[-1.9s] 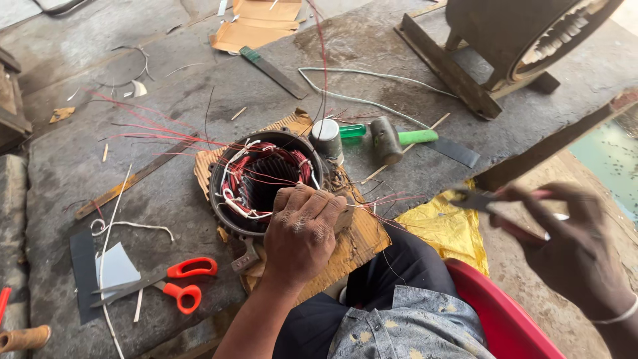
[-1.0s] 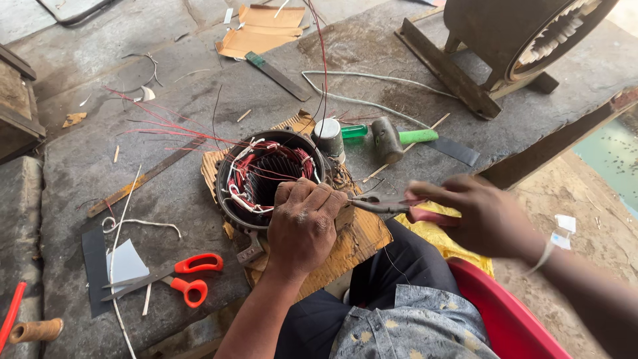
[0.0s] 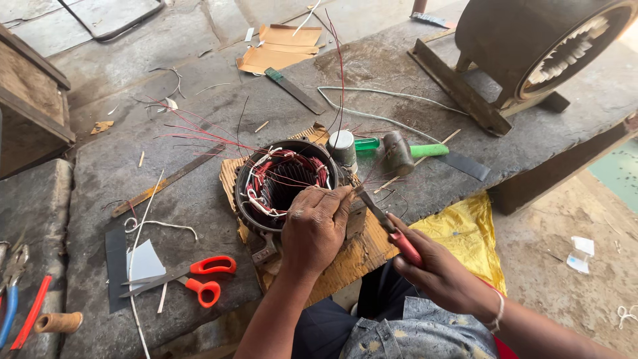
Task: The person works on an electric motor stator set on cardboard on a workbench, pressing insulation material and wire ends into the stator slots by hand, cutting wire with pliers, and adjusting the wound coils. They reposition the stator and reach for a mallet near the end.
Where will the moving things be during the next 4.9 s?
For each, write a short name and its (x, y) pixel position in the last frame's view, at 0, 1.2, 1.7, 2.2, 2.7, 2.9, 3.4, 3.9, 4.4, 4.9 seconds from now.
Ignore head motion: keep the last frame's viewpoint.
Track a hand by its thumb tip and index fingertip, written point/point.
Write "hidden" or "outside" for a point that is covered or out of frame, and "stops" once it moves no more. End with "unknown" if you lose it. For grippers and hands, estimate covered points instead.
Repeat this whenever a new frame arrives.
red-handled pliers: (391, 229) (380, 216) (386, 222) (383, 220) (404, 222) (413, 224) (441, 209) (467, 166) (451, 172) (459, 168)
motor stator with red windings: (287, 188) (287, 188) (287, 188) (287, 188) (287, 188) (287, 188) (287, 188) (303, 183) (295, 194) (291, 185)
bunch of thin red wire offcuts: hidden (391, 176) (399, 173) hidden hidden hidden (385, 159) (364, 127) stops
left hand: (352, 198)/(347, 188) (350, 200)/(347, 190) (384, 181)/(371, 164) (385, 171)/(380, 165) (397, 167)/(391, 167) (398, 190)/(394, 185) (380, 186)/(375, 181) (363, 203)/(373, 207) (367, 108)/(366, 112) (382, 163)/(384, 146)
right hand: (394, 264)/(390, 218) (385, 255)/(383, 202) (376, 252)/(379, 225) (374, 235)/(375, 218) (401, 250)/(389, 214) (411, 244)/(411, 198) (434, 238)/(449, 197) (455, 179)/(483, 148) (453, 186)/(471, 153) (457, 182)/(473, 149)

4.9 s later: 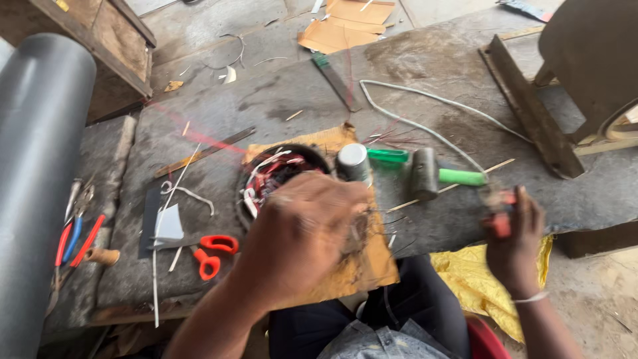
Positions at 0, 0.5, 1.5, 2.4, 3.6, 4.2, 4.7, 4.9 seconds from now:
red-handled pliers: (496, 207) (433, 233) (405, 236) (424, 233) (418, 249) (409, 235) (417, 253) (425, 260)
left hand: (355, 210)/(362, 191) (330, 230)/(328, 225) (328, 234)/(320, 234) (327, 231)/(321, 226) stops
right hand: (490, 221)/(519, 190) (458, 266)/(450, 215) (430, 262)/(412, 217) (453, 262)/(444, 213) (452, 274)/(445, 268) (445, 257)/(425, 220) (437, 286)/(443, 286) (447, 299)/(450, 303)

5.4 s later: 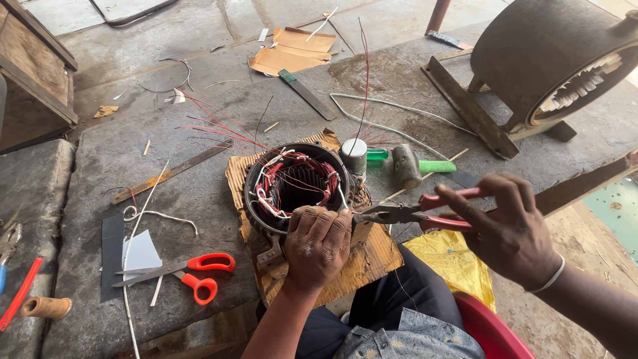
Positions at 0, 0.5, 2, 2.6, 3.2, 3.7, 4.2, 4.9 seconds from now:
red-handled pliers: (422, 212) (429, 236) (432, 207) (427, 214) (457, 217) (445, 192) stops
short white insulation sleeve: (390, 229) (390, 229) (390, 229) (390, 229) (390, 229) (390, 229) (392, 229) (400, 216)
left hand: (349, 217)/(349, 211) (348, 217)/(348, 212) (354, 214)/(357, 209) (353, 212)/(357, 212) (357, 219)/(362, 211) (361, 224)/(358, 214) (348, 275)/(350, 268) (347, 226)/(347, 214)
right hand: (450, 222)/(436, 190) (452, 265)/(449, 267) (459, 205)/(447, 188) (460, 230)/(436, 190) (472, 248)/(460, 220) (448, 213)/(449, 182) (398, 236)/(392, 229) (407, 219)/(401, 213)

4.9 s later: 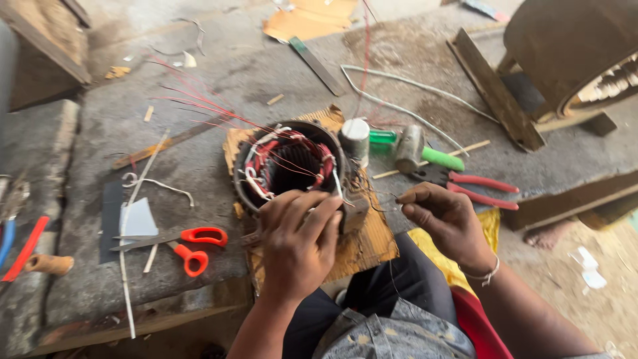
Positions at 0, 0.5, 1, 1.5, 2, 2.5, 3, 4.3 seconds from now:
short white insulation sleeve: (397, 207) (357, 201) (355, 208) (354, 206) (351, 205) (341, 201) hidden hidden
left hand: (335, 215)/(335, 202) (346, 210)/(348, 196) (345, 212)/(349, 196) (346, 211)/(350, 197) (348, 207)/(350, 193) (337, 207)/(341, 187) (335, 204)/(336, 196) (316, 207)/(318, 195)
right hand: (405, 211)/(400, 203) (367, 207)/(367, 194) (369, 210)/(369, 200) (367, 210)/(364, 203) (364, 212)/(362, 204) (348, 212)/(347, 196) (346, 209)/(345, 198) (337, 202)/(329, 194)

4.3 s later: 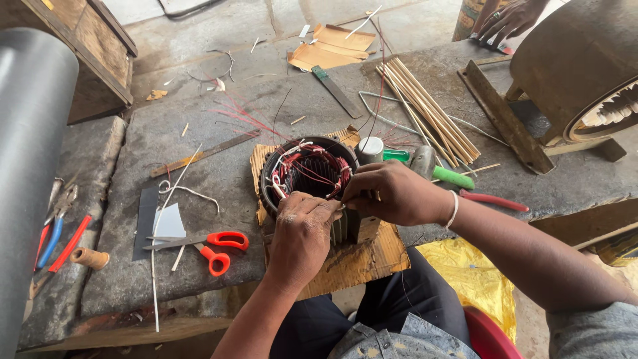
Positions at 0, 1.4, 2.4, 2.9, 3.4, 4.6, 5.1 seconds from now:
right hand: (353, 209)/(346, 202) outside outside outside outside (342, 197)/(339, 189) (345, 191)/(342, 188)

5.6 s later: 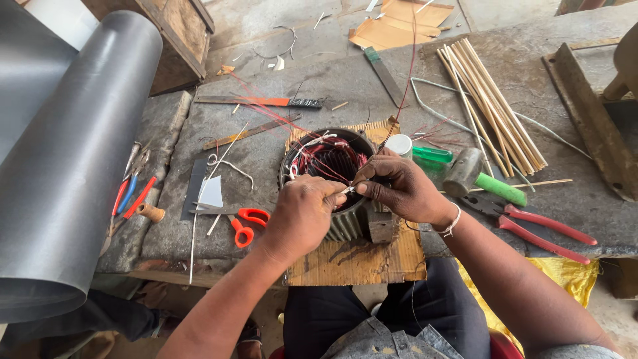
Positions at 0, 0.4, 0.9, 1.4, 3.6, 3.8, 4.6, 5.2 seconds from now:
left hand: (343, 194)/(345, 189) (350, 199)/(347, 191) (350, 198)/(351, 187) (358, 196)/(354, 191) (295, 216)/(320, 199) (291, 214)/(319, 198) (306, 206)/(320, 190) (302, 200)/(313, 203)

